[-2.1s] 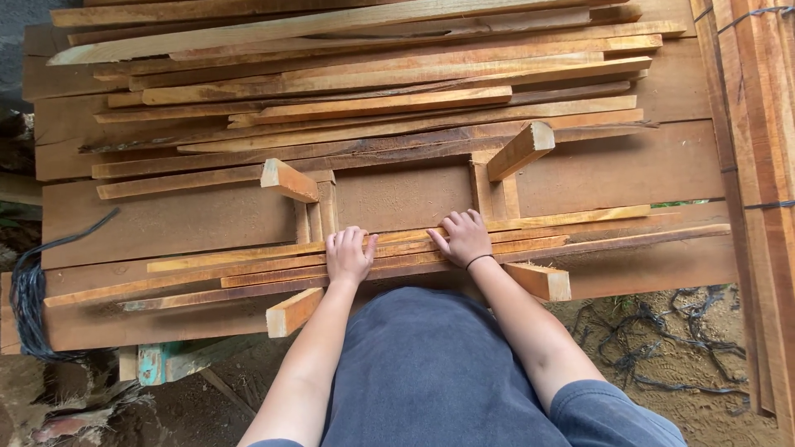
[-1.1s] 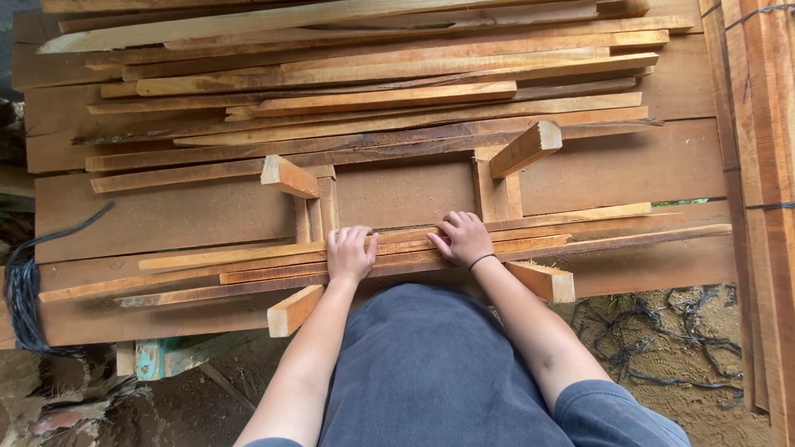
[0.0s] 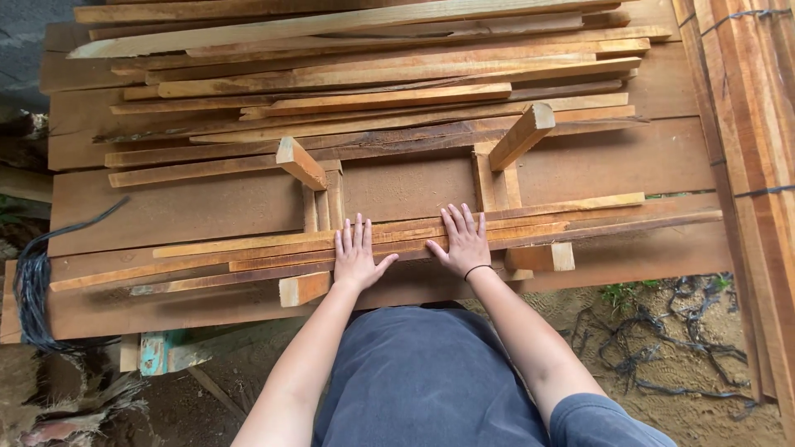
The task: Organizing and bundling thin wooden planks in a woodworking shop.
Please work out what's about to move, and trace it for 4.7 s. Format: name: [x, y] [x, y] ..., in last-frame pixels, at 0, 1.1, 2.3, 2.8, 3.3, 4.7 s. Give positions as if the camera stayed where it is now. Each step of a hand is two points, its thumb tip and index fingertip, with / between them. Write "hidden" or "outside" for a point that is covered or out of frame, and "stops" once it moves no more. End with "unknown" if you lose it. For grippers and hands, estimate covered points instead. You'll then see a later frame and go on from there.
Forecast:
long pale pointed plank: [342, 21] [342, 21] [342, 21] [342, 21] outside [383, 123]
left hand: [397, 256]/[367, 222] [396, 263]/[370, 218] [399, 260]/[373, 225] [410, 186]/[405, 186] [359, 57]/[341, 27] [367, 169]/[367, 156]
right hand: [427, 244]/[444, 212] [422, 255]/[442, 210] [423, 261]/[445, 214] [409, 166]/[425, 148] [427, 58]/[442, 19] [453, 160]/[455, 146]

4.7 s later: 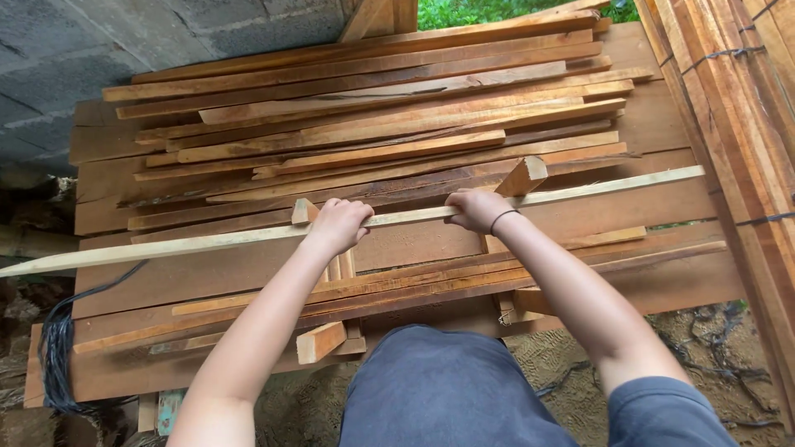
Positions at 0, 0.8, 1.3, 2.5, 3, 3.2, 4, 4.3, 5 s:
long pale pointed plank: [379, 220] [409, 229] [405, 243] [397, 266] [403, 283] [402, 282] [401, 309] stops
left hand: [366, 233]/[366, 220] [394, 248]/[384, 243] [394, 256]/[380, 244] [389, 277]/[375, 263] [387, 279]/[381, 280] [384, 294]/[375, 272] [380, 321]/[376, 307] [389, 320]/[384, 299] [385, 319]/[388, 304]
right hand: [450, 222]/[451, 207] [448, 242]/[453, 232] [432, 250]/[446, 232] [434, 275]/[448, 248] [440, 275]/[452, 270] [436, 280]/[445, 259] [448, 309]/[451, 295] [439, 310]/[447, 284] [452, 308]/[444, 296]

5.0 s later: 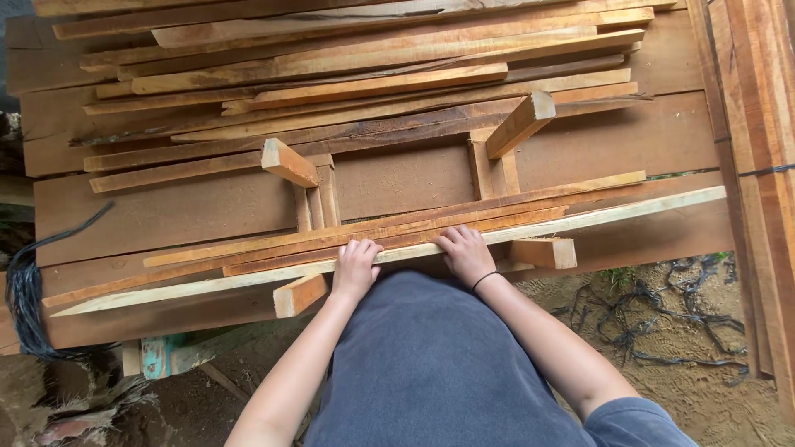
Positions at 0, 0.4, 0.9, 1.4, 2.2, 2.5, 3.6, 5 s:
long pale pointed plank: [397, 255] [411, 234] stops
medium orange-brown plank: hidden hidden hidden outside [366, 1] [387, 27] [389, 75] [409, 151]
long orange plank: outside outside outside outside outside [385, 43] stops
left hand: [376, 266]/[380, 251] [393, 225]/[383, 224] [387, 100]/[383, 104] outside outside/[311, 15] [331, 22]/[317, 42] [351, 105]/[331, 65] [359, 171]/[354, 166]
right hand: [446, 254]/[438, 242] [424, 232]/[431, 223] [403, 94]/[412, 91] outside outside/[432, 7] [414, 22]/[431, 25] [438, 72]/[435, 62] [440, 156]/[442, 140]

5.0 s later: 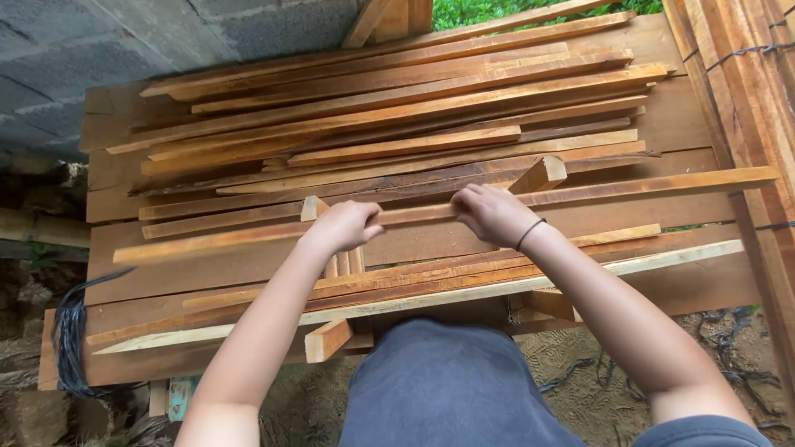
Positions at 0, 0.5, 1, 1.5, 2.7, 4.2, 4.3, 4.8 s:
medium orange-brown plank: [429, 215] [418, 224] [426, 225] [420, 234] [415, 254] [419, 285] stops
left hand: [378, 233]/[373, 226] [396, 232]/[397, 228] [412, 223]/[401, 231] [405, 241]/[395, 230] [403, 261]/[385, 245] [400, 278]/[391, 286] [402, 282]/[398, 284] [396, 264]/[388, 250]
right hand: [459, 221]/[462, 205] [458, 231]/[458, 216] [448, 221]/[457, 217] [446, 237]/[455, 218] [442, 251]/[453, 240] [447, 280]/[457, 268] [450, 283]/[457, 270] [454, 254]/[462, 257]

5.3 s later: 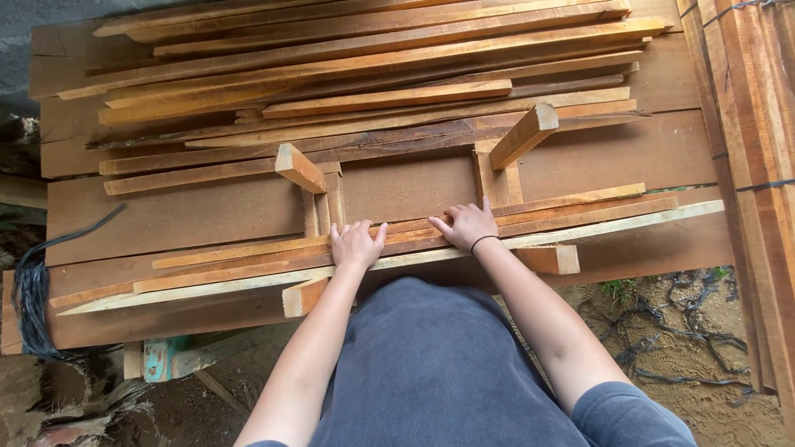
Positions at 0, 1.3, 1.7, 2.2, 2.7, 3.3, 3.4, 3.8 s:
long orange plank: [385, 61] [401, 62] [404, 54] [418, 161] [403, 172] [418, 181] [416, 185] [409, 200]
left hand: [382, 227]/[370, 228] [364, 102]/[354, 73] [352, 92]/[346, 70] [363, 187]/[357, 168] [370, 190]/[372, 179] [398, 187]/[380, 187] [393, 197]/[378, 188] [388, 208]/[373, 202]
right hand: [432, 220]/[446, 216] [440, 89]/[442, 60] [447, 78]/[454, 57] [455, 174]/[462, 154] [440, 181]/[439, 168] [432, 184]/[443, 177] [430, 191]/[442, 177] [428, 205]/[444, 193]

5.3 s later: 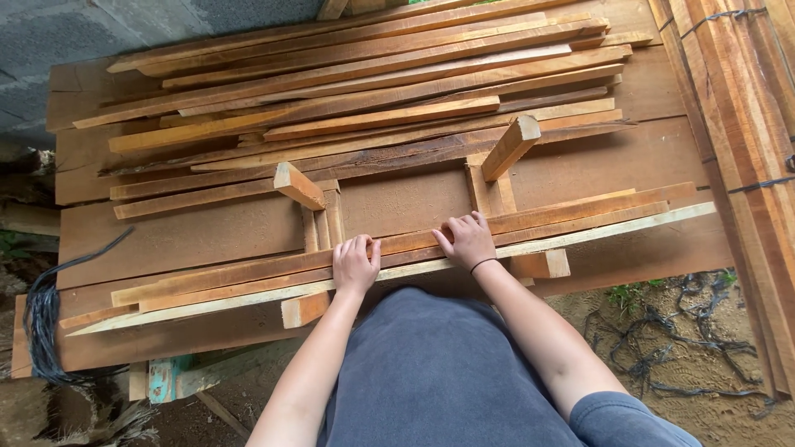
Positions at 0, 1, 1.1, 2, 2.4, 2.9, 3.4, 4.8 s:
long orange plank: [405, 246] [408, 242] [407, 239] [409, 240] [411, 240] [421, 219] stops
long tapered brown plank: [345, 72] [345, 72] [345, 72] [345, 72] [345, 72] [345, 72] [373, 80] [406, 177]
left hand: [379, 243]/[370, 244] [383, 243]/[376, 247] [385, 245]/[378, 247] [387, 248]/[382, 242] [388, 237]/[381, 244] [391, 145]/[388, 150] [347, 107]/[341, 96] [389, 194]/[390, 181]
right hand: [436, 233]/[445, 227] [436, 236]/[442, 231] [437, 236]/[443, 231] [442, 236]/[444, 227] [445, 230]/[451, 230] [422, 146]/[426, 146] [415, 94]/[425, 77] [433, 187]/[435, 175]

